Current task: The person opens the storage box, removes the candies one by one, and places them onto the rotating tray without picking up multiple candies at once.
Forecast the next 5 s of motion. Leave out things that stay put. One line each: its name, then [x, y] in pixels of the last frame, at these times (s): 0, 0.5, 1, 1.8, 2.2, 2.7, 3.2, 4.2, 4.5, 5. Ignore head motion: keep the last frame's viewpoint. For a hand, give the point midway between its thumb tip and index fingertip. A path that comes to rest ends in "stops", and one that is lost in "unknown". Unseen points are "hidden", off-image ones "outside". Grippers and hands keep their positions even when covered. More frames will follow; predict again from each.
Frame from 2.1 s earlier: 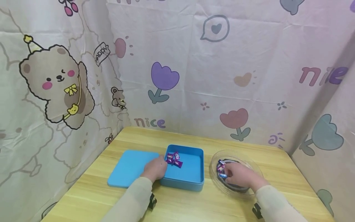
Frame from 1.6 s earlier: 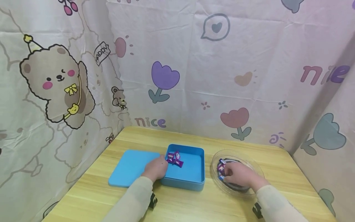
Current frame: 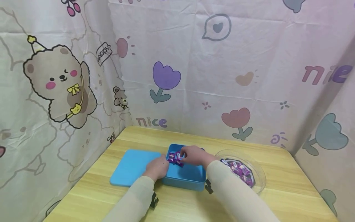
purple wrapped candy: [179, 163] [178, 161] [179, 165] [190, 159] [203, 154] [221, 153] [232, 157] hidden hidden hidden
right hand: [177, 161] [174, 163] [176, 168] [188, 162] [201, 158] [219, 157] [231, 161] [224, 157] [214, 155] [194, 156]

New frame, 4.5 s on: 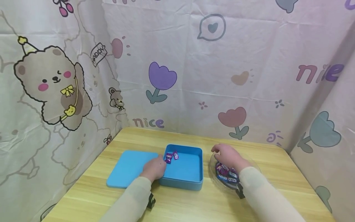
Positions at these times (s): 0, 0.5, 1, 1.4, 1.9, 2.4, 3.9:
purple wrapped candy: [169, 158] [169, 158] [169, 158] [168, 160] [168, 159] hidden [196, 161]
right hand: [211, 155] [191, 156] [171, 163] [164, 162] [162, 165] [168, 170] [191, 162]

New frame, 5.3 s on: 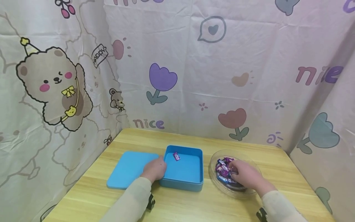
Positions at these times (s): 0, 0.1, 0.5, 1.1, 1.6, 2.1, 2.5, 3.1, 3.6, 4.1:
purple and white wrapped candy: [176, 156] [176, 156] [176, 156] [176, 156] [175, 157] [179, 163] [182, 168] [183, 169] [183, 170] [193, 162]
right hand: [227, 174] [223, 171] [196, 164] [176, 162] [170, 164] [176, 169] [178, 172] [179, 175] [179, 176] [187, 166]

